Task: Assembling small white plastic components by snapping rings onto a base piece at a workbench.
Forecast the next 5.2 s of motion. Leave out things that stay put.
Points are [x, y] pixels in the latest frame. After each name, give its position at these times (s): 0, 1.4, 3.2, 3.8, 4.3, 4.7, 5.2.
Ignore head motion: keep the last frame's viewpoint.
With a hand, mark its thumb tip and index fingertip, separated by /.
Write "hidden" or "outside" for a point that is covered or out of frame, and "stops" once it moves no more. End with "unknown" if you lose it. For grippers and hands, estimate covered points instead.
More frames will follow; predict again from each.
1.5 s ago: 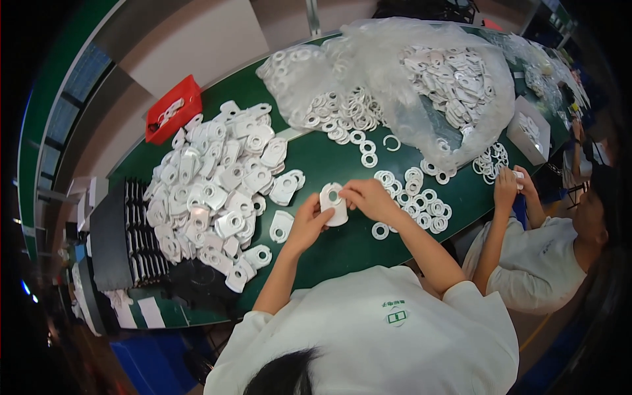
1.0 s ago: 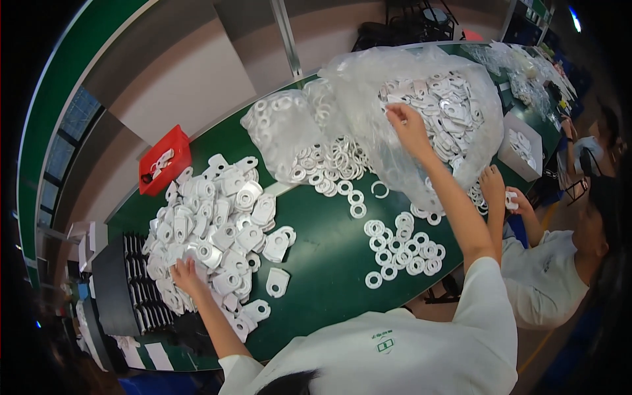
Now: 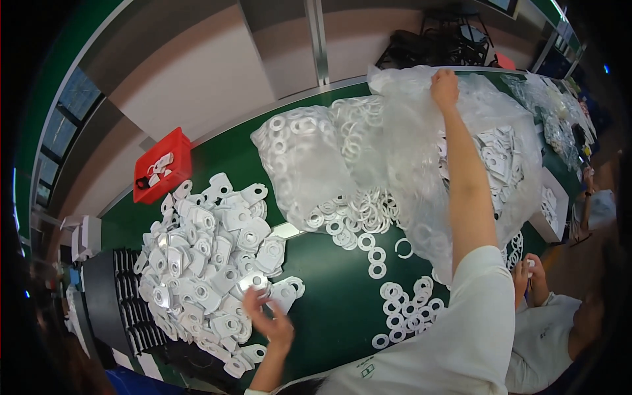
large clear bag of white base pieces: [464, 163] [460, 181] [471, 189] [470, 197] [449, 189] [462, 178] [466, 187]
left hand: [273, 303]/[253, 290] [417, 276]/[401, 243] [421, 274]/[399, 237] [431, 174]/[439, 150] [418, 179]/[396, 145] [424, 259]/[421, 224] [422, 271]/[409, 228]
right hand: [436, 75]/[439, 75] [491, 107]/[508, 99] [538, 84]/[546, 85] [531, 128]/[528, 134] [480, 128]/[494, 130] [474, 137]/[481, 134] [444, 162]/[443, 157]

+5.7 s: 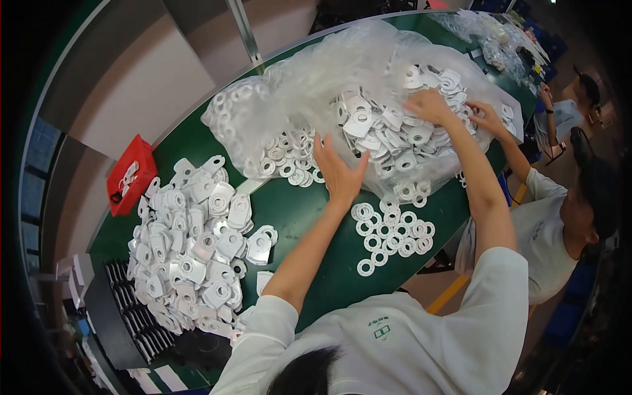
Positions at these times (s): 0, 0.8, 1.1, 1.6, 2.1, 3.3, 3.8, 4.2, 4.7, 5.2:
large clear bag of white base pieces: [405, 109] [385, 107] [396, 111] [402, 115] stops
white plastic base piece: hidden hidden hidden [372, 134] [356, 210] [299, 283] [302, 279] [309, 277] [308, 276] [301, 271]
flat white washer ring: [334, 199] [334, 199] [334, 199] [336, 195] [331, 211] [292, 279] [295, 275] [304, 272] [302, 271] [295, 266]
bunch of white rings: hidden hidden hidden hidden [311, 151] [300, 146] [330, 183] [326, 178] stops
left hand: [365, 155]/[329, 133] [341, 148]/[338, 114] [344, 144]/[342, 114] [338, 198]/[327, 190] [327, 210]/[324, 208] [283, 281]/[293, 272] [291, 275]/[298, 269] [304, 275]/[308, 264] [304, 276]/[306, 262] [307, 280]/[299, 257]
right hand: [404, 112]/[406, 104] [363, 73]/[369, 58] [374, 67]/[378, 61] [365, 139]/[380, 125] [363, 202]/[359, 199] [305, 151]/[305, 126] [345, 181]/[344, 173] [347, 139]/[350, 136] [352, 143]/[353, 138] [351, 136]/[348, 133]

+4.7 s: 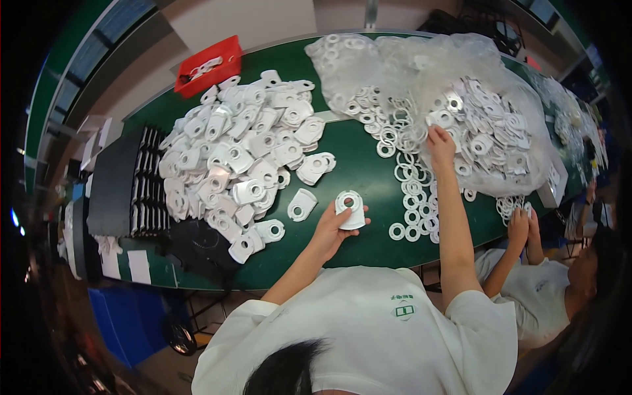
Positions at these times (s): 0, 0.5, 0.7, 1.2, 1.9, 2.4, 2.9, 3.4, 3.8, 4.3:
white plastic base piece: [350, 210] [349, 200] [357, 191] [365, 203] [364, 229] [358, 217] [373, 223] [370, 214] [365, 220] [365, 214]
flat white washer ring: [349, 202] [349, 191] [357, 181] [369, 191] [370, 220] [356, 208] [367, 223] hidden hidden hidden
thin white split ring: hidden [432, 109] [385, 139] [370, 190] [373, 218] [358, 207] [368, 222] hidden hidden hidden
left hand: [348, 208]/[353, 199] [351, 210]/[352, 188] [357, 204]/[358, 178] [365, 209]/[371, 186] [364, 217]/[367, 213] [347, 209]/[350, 212] [360, 214]/[360, 220] [368, 224]/[360, 216] [360, 231]/[357, 213] [362, 224]/[363, 204]
right hand: [430, 127]/[432, 124] [436, 117]/[434, 115] [393, 147]/[384, 140] [374, 190]/[360, 180] [373, 209]/[372, 206] [368, 204]/[364, 206] [374, 212]/[370, 211] [379, 204]/[374, 207] [368, 213]/[367, 213] [368, 206]/[368, 194]

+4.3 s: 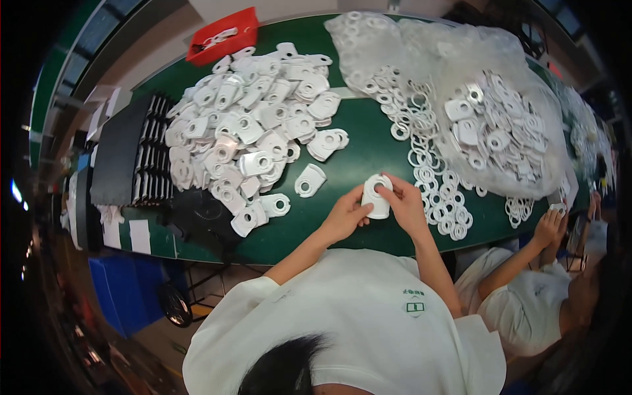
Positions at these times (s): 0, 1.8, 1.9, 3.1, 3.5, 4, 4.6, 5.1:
white plastic base piece: [376, 197] [372, 189] [372, 188] [346, 180] [369, 188] [357, 198] [362, 185] [372, 178]
thin white split ring: hidden [377, 187] [377, 187] [393, 171] stops
flat white washer ring: hidden hidden hidden hidden [430, 175] [357, 189] [364, 176] [374, 168]
left hand: [372, 207]/[376, 186] [363, 196]/[364, 174] [361, 195]/[363, 173] [347, 183]/[351, 173] [368, 195]/[375, 178] [359, 189]/[366, 188] [352, 174]/[367, 175] [373, 191]/[376, 164]
right hand: [381, 189]/[381, 177] [385, 186]/[384, 176] [384, 185]/[383, 176] [404, 176]/[408, 170] [419, 177]/[431, 168] [396, 173]/[398, 164] [429, 153]/[429, 154] [438, 156]/[435, 151]

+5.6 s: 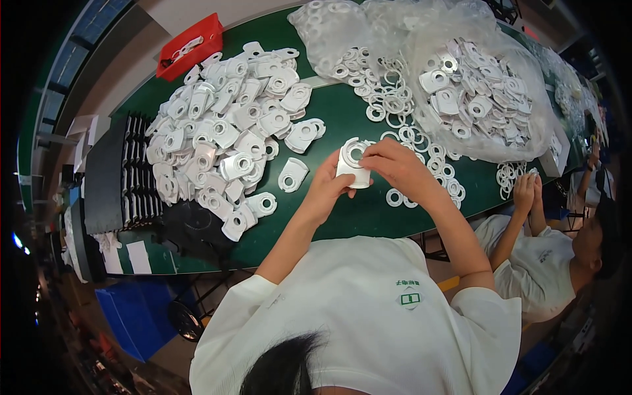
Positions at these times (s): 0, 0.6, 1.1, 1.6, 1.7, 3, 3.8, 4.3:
white plastic base piece: [354, 164] [354, 169] [361, 192] [367, 166] [369, 167] [359, 178] hidden hidden
flat white washer ring: [357, 154] [358, 158] [365, 180] [361, 165] [364, 167] hidden hidden hidden
thin white split ring: [358, 153] [359, 157] [365, 179] [361, 164] [364, 166] hidden hidden hidden
left hand: [353, 175]/[358, 151] [357, 170]/[362, 156] [352, 168]/[352, 175] [348, 154]/[354, 159] [352, 155]/[355, 163] [356, 188]/[354, 160] [274, 130]/[270, 122] [389, 206]/[396, 187]
right hand: [376, 169]/[366, 163] [371, 165]/[364, 156] [363, 163]/[360, 159] [376, 147]/[368, 148] [378, 150]/[371, 149] [359, 169]/[371, 172] [439, 108]/[453, 101] [451, 120]/[455, 113]

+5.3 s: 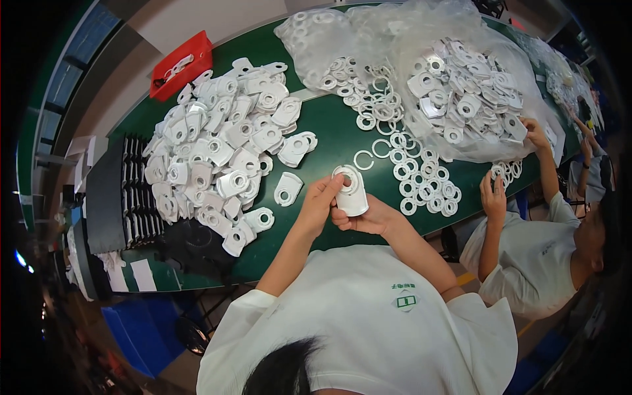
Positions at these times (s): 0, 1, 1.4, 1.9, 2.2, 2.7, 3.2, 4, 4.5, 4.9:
white plastic base piece: [350, 191] [340, 175] [338, 180] [343, 192] [341, 174] [356, 174] [345, 167] [350, 180] [345, 180] hidden
thin white split ring: [363, 160] [341, 164] [341, 168] [347, 183] [338, 163] [348, 175] [341, 159] [355, 170] [351, 173] hidden
flat white washer ring: [345, 181] [339, 165] [339, 170] [344, 186] [337, 165] [347, 176] hidden hidden hidden hidden
left hand: [338, 180]/[348, 182] [339, 185]/[343, 158] [341, 180]/[345, 160] [338, 177]/[343, 174] [333, 167]/[337, 173] [339, 162]/[342, 172] [344, 166]/[341, 162] [348, 191]/[347, 171] [340, 190]/[340, 169] [218, 146]/[218, 143]
right hand: [340, 197]/[333, 203] [344, 152]/[340, 145] [343, 157]/[339, 151] [348, 165]/[347, 165] [349, 157]/[346, 161] [355, 162]/[353, 161] [353, 160]/[352, 163] [360, 165]/[359, 173] [360, 174]/[354, 172] [438, 122]/[441, 117]

